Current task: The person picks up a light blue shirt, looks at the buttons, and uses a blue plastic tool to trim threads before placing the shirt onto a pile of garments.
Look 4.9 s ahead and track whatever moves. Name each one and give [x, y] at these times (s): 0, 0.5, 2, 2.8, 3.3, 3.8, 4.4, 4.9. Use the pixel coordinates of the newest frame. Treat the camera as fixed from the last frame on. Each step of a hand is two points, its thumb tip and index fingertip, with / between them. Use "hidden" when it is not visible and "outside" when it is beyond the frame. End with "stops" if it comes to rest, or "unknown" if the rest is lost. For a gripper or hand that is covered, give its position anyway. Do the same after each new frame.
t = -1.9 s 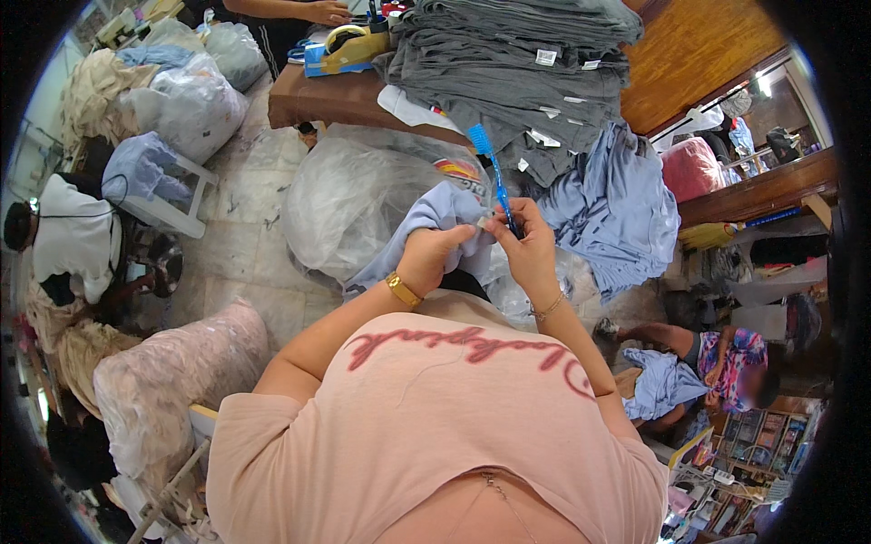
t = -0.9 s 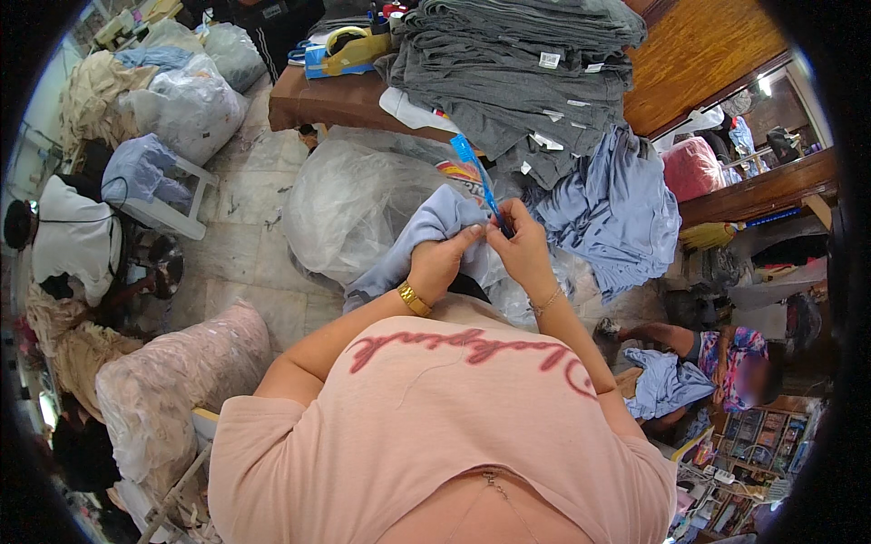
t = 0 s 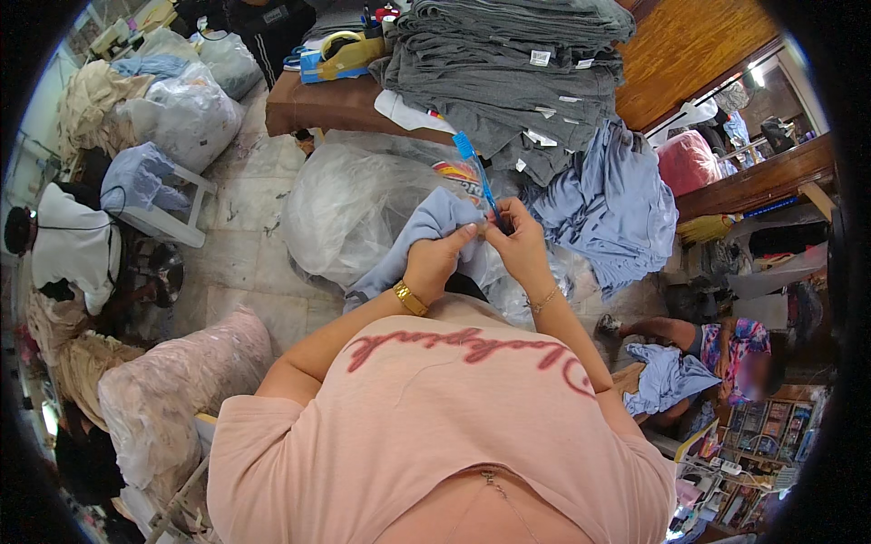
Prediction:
blue toothbrush: [483, 181] [531, 205] [529, 196] [486, 182] [475, 185] [473, 193] [480, 187] [544, 168]
small piece of masking tape: hidden hidden hidden hidden hidden [481, 229] [498, 218] [514, 207]
right hand: [485, 226]/[490, 209] [518, 237]/[526, 225] [508, 240]/[519, 214] [483, 226]/[496, 216] [483, 228]/[492, 208] [484, 232]/[491, 206] [487, 228]/[498, 215] [526, 214]/[533, 203]

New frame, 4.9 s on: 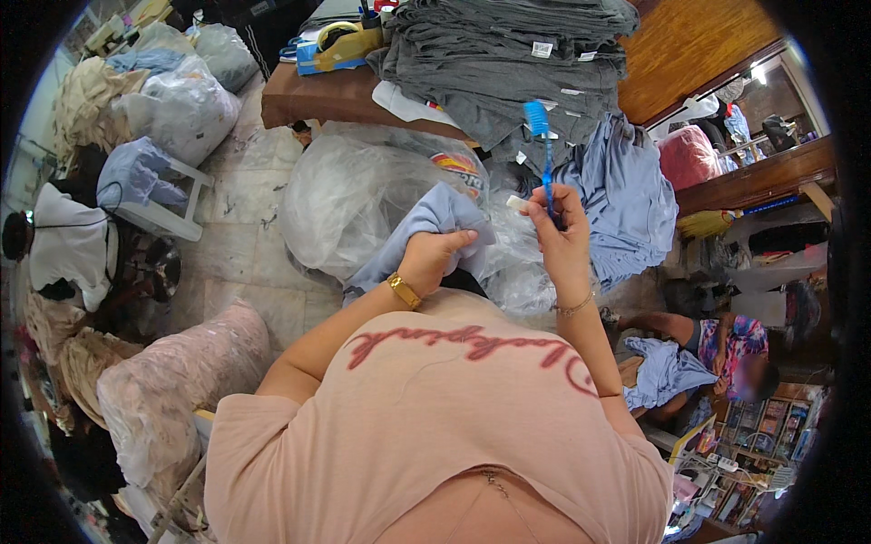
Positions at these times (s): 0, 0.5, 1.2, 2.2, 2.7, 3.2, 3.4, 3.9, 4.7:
light blue buttoned shirt: [437, 215] [438, 218] [433, 217] [426, 211] [427, 212] [424, 215] [419, 218] [404, 218] [312, 234]
blue toothbrush: [547, 163] [489, 184] [475, 185] [494, 186] [494, 200] [544, 195] [543, 196] [528, 187] [328, 78]
small piece of masking tape: [516, 203] [482, 227] hidden [472, 220] [487, 226] [501, 233] [499, 235] [489, 224] [334, 94]
left hand: [474, 234]/[474, 218] [476, 238]/[477, 221] [472, 229]/[476, 226] [453, 206]/[460, 209] [449, 209]/[457, 211] [444, 210]/[452, 208] [453, 225]/[453, 218] [434, 237]/[436, 216] [311, 253]/[317, 220]
right hand: [528, 209]/[536, 199] [488, 229]/[499, 213] [483, 229]/[495, 212] [486, 222]/[491, 214] [480, 240]/[487, 235] [510, 233]/[515, 231] [507, 233]/[513, 231] [499, 224]/[505, 222] [339, 93]/[345, 90]

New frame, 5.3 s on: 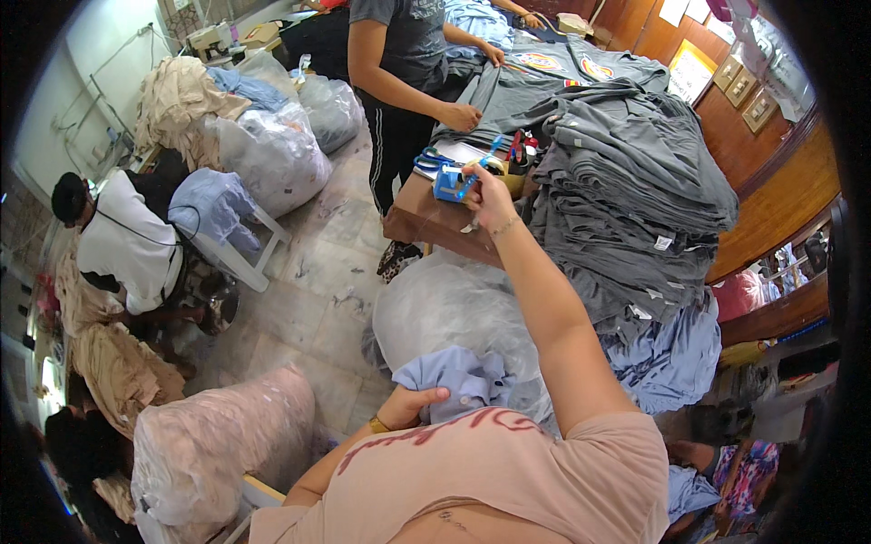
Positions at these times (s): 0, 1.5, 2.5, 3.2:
light blue buttoned shirt: [450, 375] [467, 367] [680, 469] outside
left hand: [447, 393]/[451, 362] [478, 369]/[481, 351] [696, 471]/[699, 469] [691, 531]/[681, 537]
right hand: [476, 167]/[468, 174] [516, 277]/[521, 285] [629, 508]/[649, 501] outside

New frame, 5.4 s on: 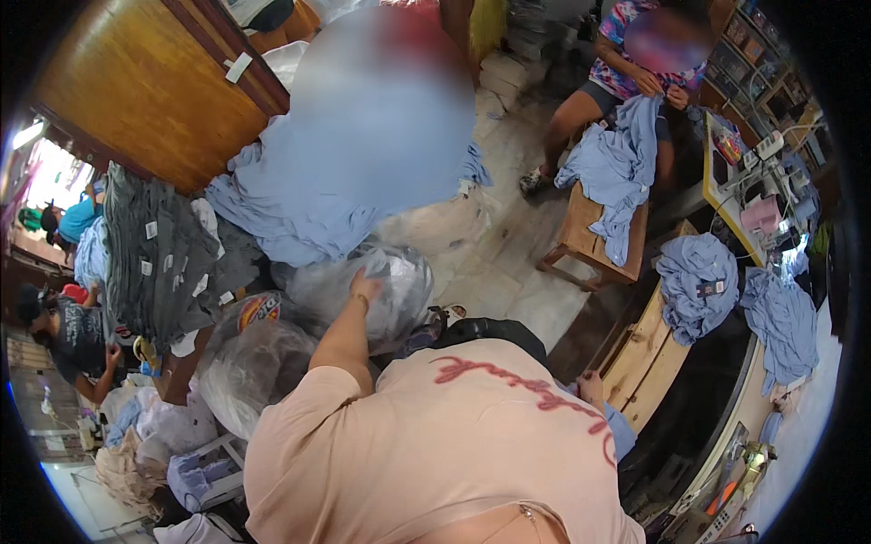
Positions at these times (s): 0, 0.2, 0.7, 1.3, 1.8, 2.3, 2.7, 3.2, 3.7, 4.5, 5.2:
light blue buttoned shirt: [619, 430] [619, 430] [619, 430] [619, 430] [619, 430] [619, 430] [619, 430] [619, 430] [621, 454] [613, 463] [653, 535]
stack of light blue shirts with tags: [578, 462] [578, 462] [578, 462] [578, 462] [578, 462] [578, 462] [578, 462] [578, 462] [578, 462] [600, 481] [668, 512]
left hand: [375, 278]/[366, 266] [386, 243]/[383, 232] [200, 188]/[210, 226] [455, 178]/[470, 179] [420, 286]/[422, 286] [420, 246]/[422, 249] [433, 262]/[434, 262] [566, 373]/[574, 368] [580, 415]/[587, 402] [570, 455]/[561, 452] outside
right hand: [577, 380]/[583, 375] [558, 358]/[565, 352] [559, 388]/[564, 387] [531, 383]/[532, 381] [521, 400]/[524, 396] [506, 403]/[510, 395] [488, 423]/[495, 420] [510, 451]/[503, 446] [447, 435]/[437, 429] [446, 453]/[438, 447] outside

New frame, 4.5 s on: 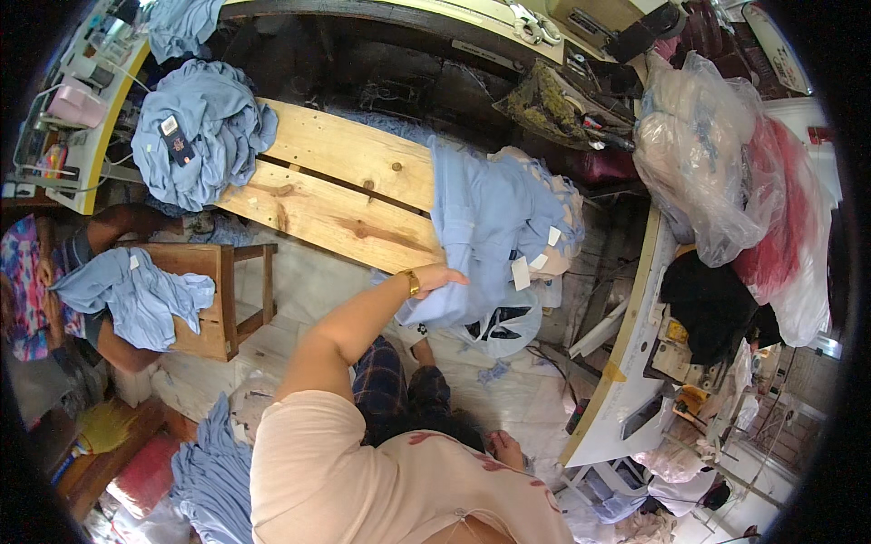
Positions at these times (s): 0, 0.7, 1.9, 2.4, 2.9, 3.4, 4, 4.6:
light blue buttoned shirt: [470, 238] [637, 193] outside outside [259, 534] outside [262, 542] [253, 531]
stack of light blue shirts with tags: [506, 218] [580, 165] [260, 518] outside [227, 516] [234, 529] [224, 517] [217, 505]
left hand: [469, 280]/[469, 278] [689, 160]/[713, 190] outside/[171, 541] outside outside outside [232, 517]/[219, 511] [378, 471]/[371, 466]
right hand: [494, 434]/[489, 437] [665, 388]/[703, 380] outside outside outside [301, 542]/[293, 537] [320, 308]/[316, 291] [330, 266]/[327, 255]

